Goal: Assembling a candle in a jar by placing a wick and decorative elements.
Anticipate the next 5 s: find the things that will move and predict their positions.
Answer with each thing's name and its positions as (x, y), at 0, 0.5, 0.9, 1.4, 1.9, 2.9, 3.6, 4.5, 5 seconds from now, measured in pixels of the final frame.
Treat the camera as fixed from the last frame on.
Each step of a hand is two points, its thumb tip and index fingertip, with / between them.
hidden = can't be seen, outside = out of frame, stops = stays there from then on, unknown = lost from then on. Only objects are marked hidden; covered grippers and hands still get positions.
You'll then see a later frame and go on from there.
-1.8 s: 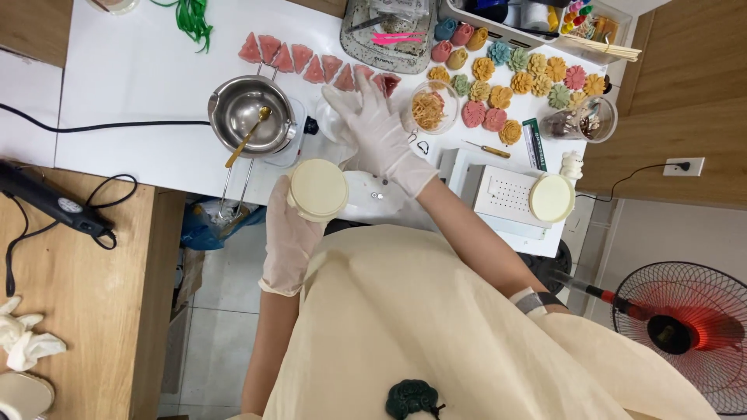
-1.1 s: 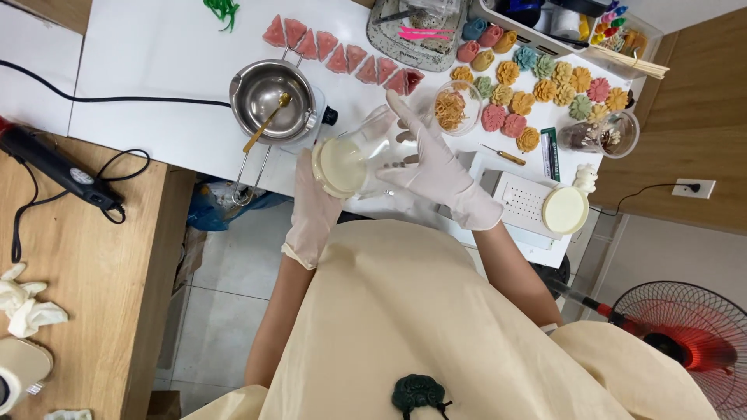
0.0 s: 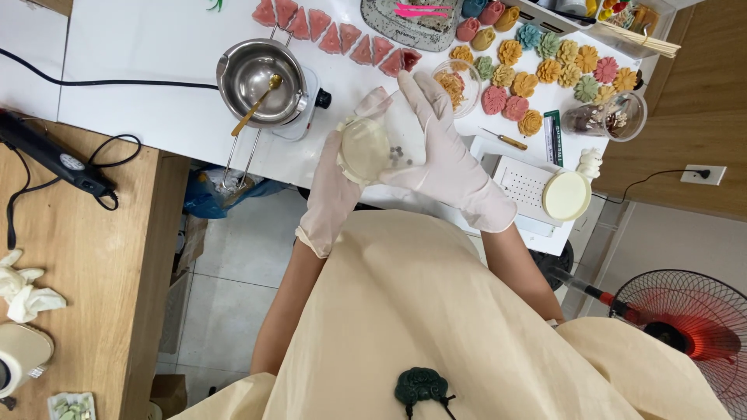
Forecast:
cream round container base: (364, 149) (370, 148) (380, 141) (382, 130) (417, 133) (407, 118) (417, 135) (409, 144) (410, 139)
clear plastic cylinder sleeve: (391, 138) (398, 135) (401, 129) (396, 133) (436, 128) (437, 157) (439, 124) (442, 130) (454, 128)
cream round container lid: (566, 195) (566, 195) (566, 195) (566, 195) (564, 194) (546, 212) (562, 153) (514, 113) (489, 121)
left hand: (334, 133)/(358, 119) (340, 127)/(372, 107) (347, 119)/(379, 103) (349, 109)/(381, 101) (386, 104)/(414, 96) (372, 127)/(402, 95) (381, 112)/(413, 102) (382, 119)/(401, 97) (392, 124)/(405, 99)
right hand: (384, 181)/(401, 73) (380, 199)/(410, 72) (376, 188)/(401, 79) (527, 170)/(584, 104) (524, 206)/(579, 173) (513, 275)/(611, 158) (613, 188)/(624, 108) (532, 140)/(553, 68) (473, 152)/(502, 67)

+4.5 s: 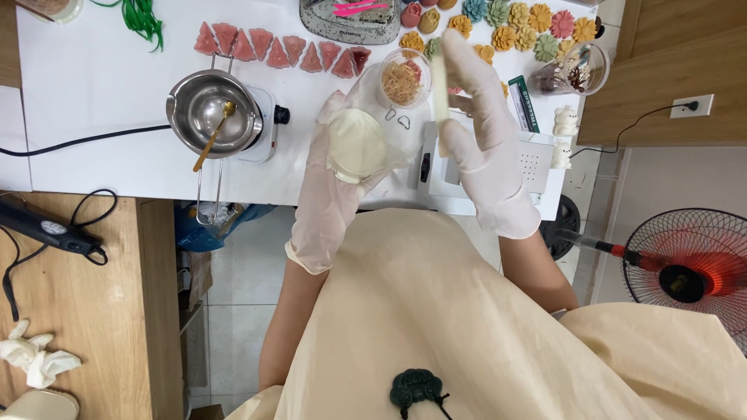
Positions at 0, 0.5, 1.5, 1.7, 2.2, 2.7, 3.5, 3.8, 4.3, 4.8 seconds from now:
cream round container base: (356, 145) (354, 140) (356, 135) (359, 134) (357, 129) (359, 131) (349, 131) (343, 128) (339, 138) (356, 140)
clear plastic cylinder sleeve: (379, 126) (383, 124) (386, 117) (387, 116) (383, 114) (388, 110) (389, 109) (386, 113) (386, 143) (401, 158)
cream round container lid: (440, 97) (418, 109) (418, 101) (420, 100) (416, 98) (469, 61) (445, 95) (433, 104) (430, 146) (440, 172)
left hand: (320, 126)/(340, 99) (329, 129)/(344, 100) (329, 124)/(348, 102) (334, 125)/(356, 104) (328, 121)/(357, 101) (326, 113)/(360, 88) (331, 131)/(341, 112) (344, 148)/(335, 125) (364, 148)/(317, 121) (381, 180)/(375, 126)
right hand: (458, 122)/(470, 43) (412, 142)/(415, 53) (418, 136)/(421, 60) (410, 136)/(421, 46) (404, 140)/(414, 51) (538, 40)/outside (473, 66)/(448, 30) (436, 82)/(433, 33) (427, 136)/(416, 84) (467, 131)/(444, 122)

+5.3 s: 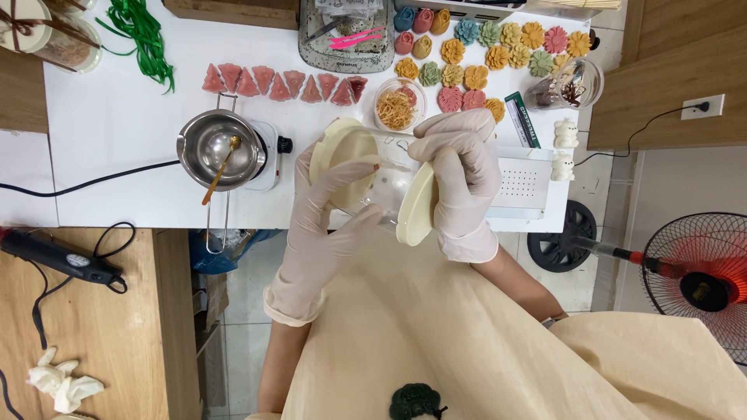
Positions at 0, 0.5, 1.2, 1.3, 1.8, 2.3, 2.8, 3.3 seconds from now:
cream round container base: (344, 165) (422, 162) (507, 184) (495, 184) (225, 199) outside hidden hidden
clear plastic cylinder sleeve: (388, 181) (449, 174) (508, 178) (494, 174) (197, 180) outside hidden hidden
cream round container lid: (418, 203) (477, 185) (520, 144) (490, 138) (137, 137) outside hidden hidden
left hand: (384, 214)/(372, 164) (434, 194)/(433, 148) (500, 140)/(493, 124) (460, 131)/(477, 118) (41, 158)/(165, 101) outside unknown
right hand: (435, 147)/(417, 155) (504, 127)/(492, 139) (566, 117)/(553, 101) (563, 112)/(538, 93) (273, 236)/(165, 80) outside unknown

